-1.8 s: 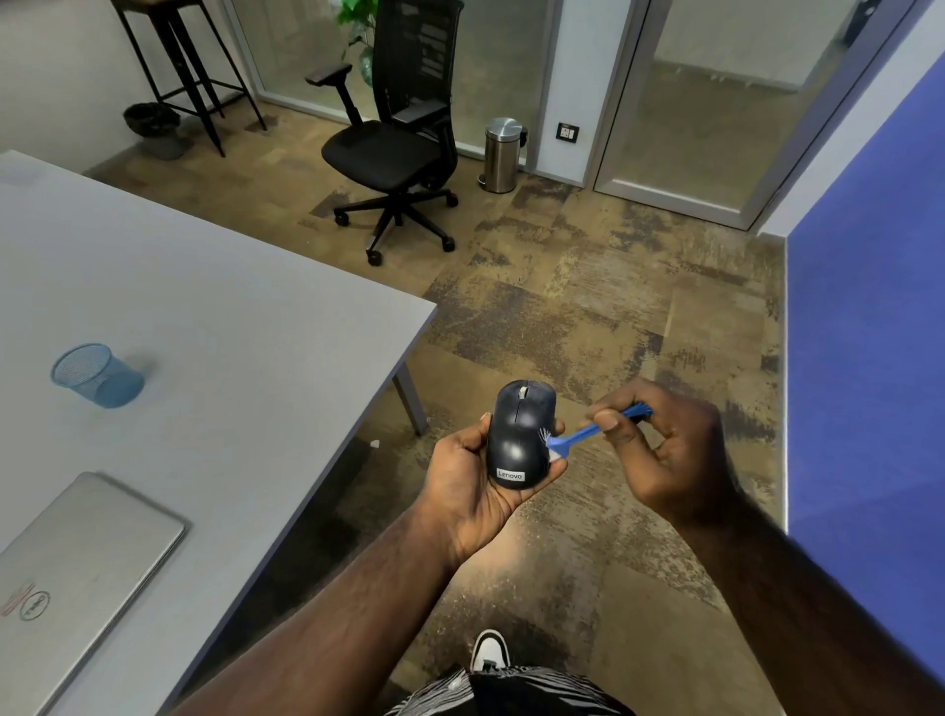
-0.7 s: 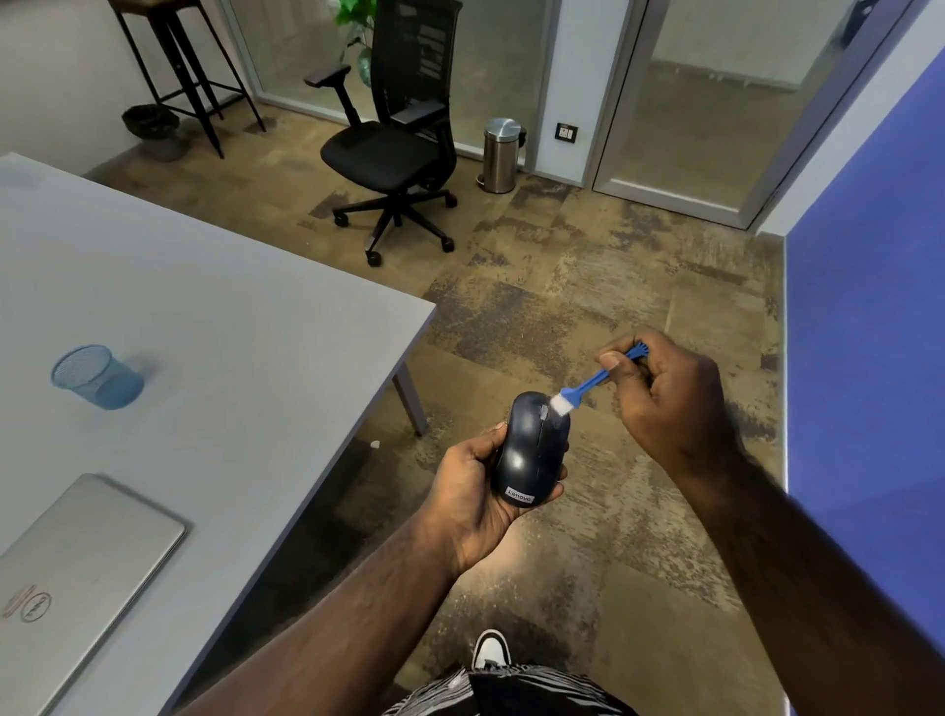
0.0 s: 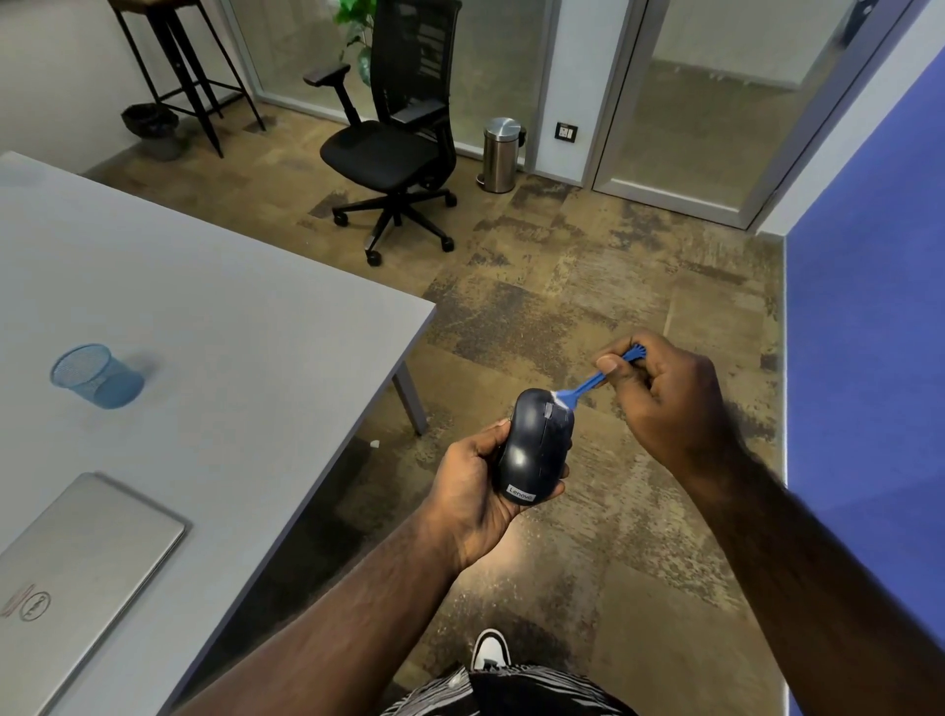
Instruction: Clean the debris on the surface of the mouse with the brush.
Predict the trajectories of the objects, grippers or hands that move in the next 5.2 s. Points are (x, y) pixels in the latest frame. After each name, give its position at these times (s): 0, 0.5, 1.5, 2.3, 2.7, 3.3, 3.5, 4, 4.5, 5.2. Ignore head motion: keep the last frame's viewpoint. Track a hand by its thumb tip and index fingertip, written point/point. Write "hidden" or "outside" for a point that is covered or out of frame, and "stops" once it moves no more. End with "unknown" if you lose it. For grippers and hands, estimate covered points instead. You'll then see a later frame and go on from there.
small blue brush: (598, 378) (596, 387) (592, 423) (582, 412) (575, 429) (569, 423) (574, 388) (567, 407) (565, 405) (568, 433)
right hand: (609, 352)/(602, 360) (605, 358)/(599, 364) (603, 390)/(594, 396) (598, 388)/(583, 389) (587, 399)/(576, 404) (582, 390)/(571, 394) (588, 374)/(575, 370) (582, 386)/(572, 386) (579, 383)/(572, 384) (581, 420)/(573, 416)

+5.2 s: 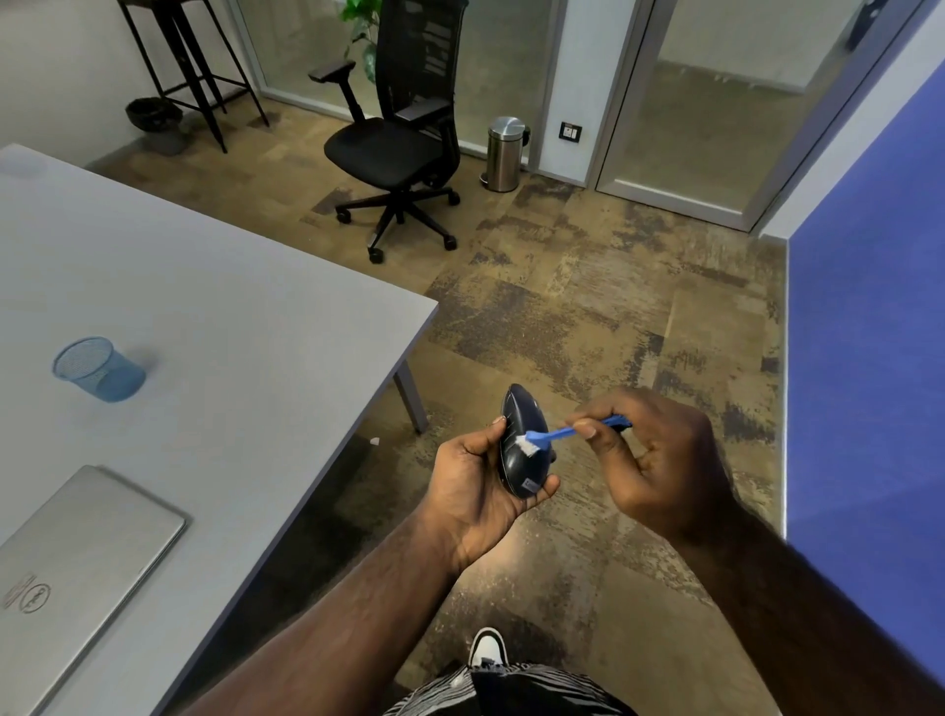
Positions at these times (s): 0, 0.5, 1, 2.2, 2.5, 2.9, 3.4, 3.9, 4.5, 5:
black Lenovo mouse: (524, 441) (511, 431) (510, 436) (509, 440) (514, 443) (516, 447) (514, 452) (509, 444) (502, 441) (500, 441)
small blue brush: (571, 431) (563, 464) (556, 478) (559, 428) (572, 387) (564, 378) (558, 384) (570, 393) (586, 379) (581, 390)
left hand: (512, 425)/(544, 422) (487, 413)/(534, 415) (489, 403)/(541, 412) (488, 410)/(540, 424) (495, 415)/(544, 429) (508, 420)/(531, 417) (506, 423)/(530, 419) (497, 415)/(532, 423) (485, 413)/(543, 428) (481, 412)/(541, 426)
right hand: (584, 418)/(576, 414) (582, 449)/(574, 449) (574, 455)/(566, 456) (578, 407)/(569, 405) (591, 377)/(582, 373) (579, 356)/(571, 356) (571, 359)/(561, 359) (584, 376)/(578, 372) (601, 362)/(595, 361) (602, 370)/(595, 369)

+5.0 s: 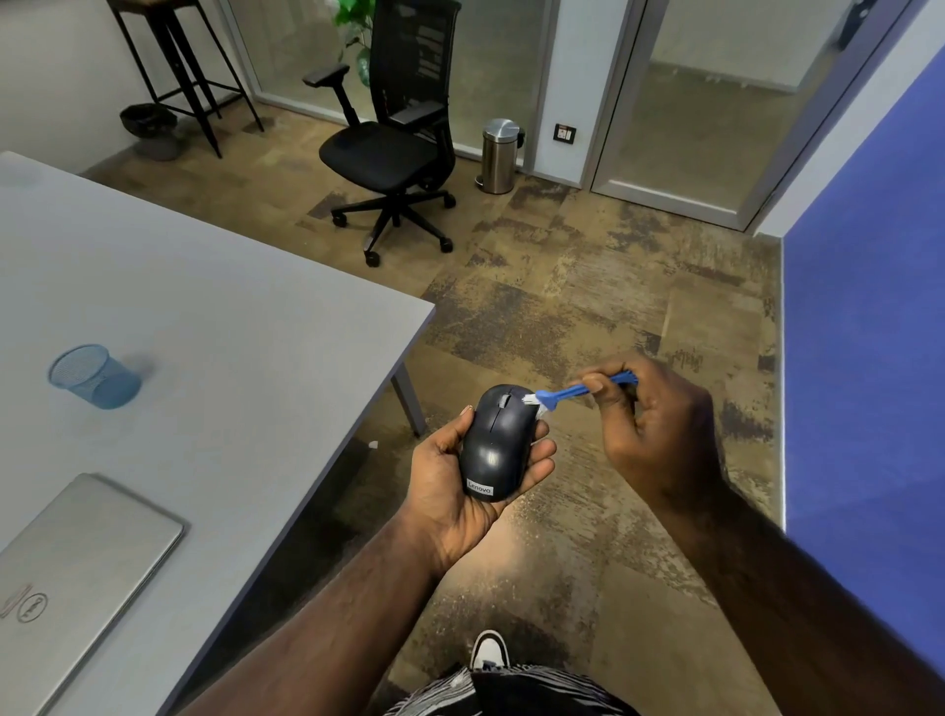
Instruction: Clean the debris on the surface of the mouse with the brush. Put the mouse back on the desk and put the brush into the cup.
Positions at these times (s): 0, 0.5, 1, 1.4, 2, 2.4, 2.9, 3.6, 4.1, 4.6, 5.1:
black Lenovo mouse: (498, 443) (495, 439) (487, 441) (467, 436) (254, 447) (117, 455) (130, 435) (185, 424) (194, 432) stops
small blue brush: (577, 391) (538, 442) (508, 438) (500, 377) (363, 361) (218, 395) (167, 395) (216, 404) (213, 408) (199, 373) (85, 344)
left hand: (478, 414)/(538, 428) (474, 407)/(521, 414) (467, 418)/(516, 424) (446, 415)/(496, 421) (233, 431)/(271, 420) (108, 458)/(138, 443) (130, 439)/(144, 434) (186, 431)/(188, 436) (191, 437)/(190, 449) (138, 460)/(141, 451) (70, 529)/(45, 525)
right hand: (598, 371)/(591, 370) (554, 419)/(545, 419) (525, 418)/(516, 417) (512, 356)/(507, 358) (386, 373)/(384, 377) (227, 409)/(213, 413) (173, 407)/(159, 413) (221, 412)/(219, 417) (222, 415)/(216, 421) (213, 373)/(212, 373) (102, 329)/(91, 331)

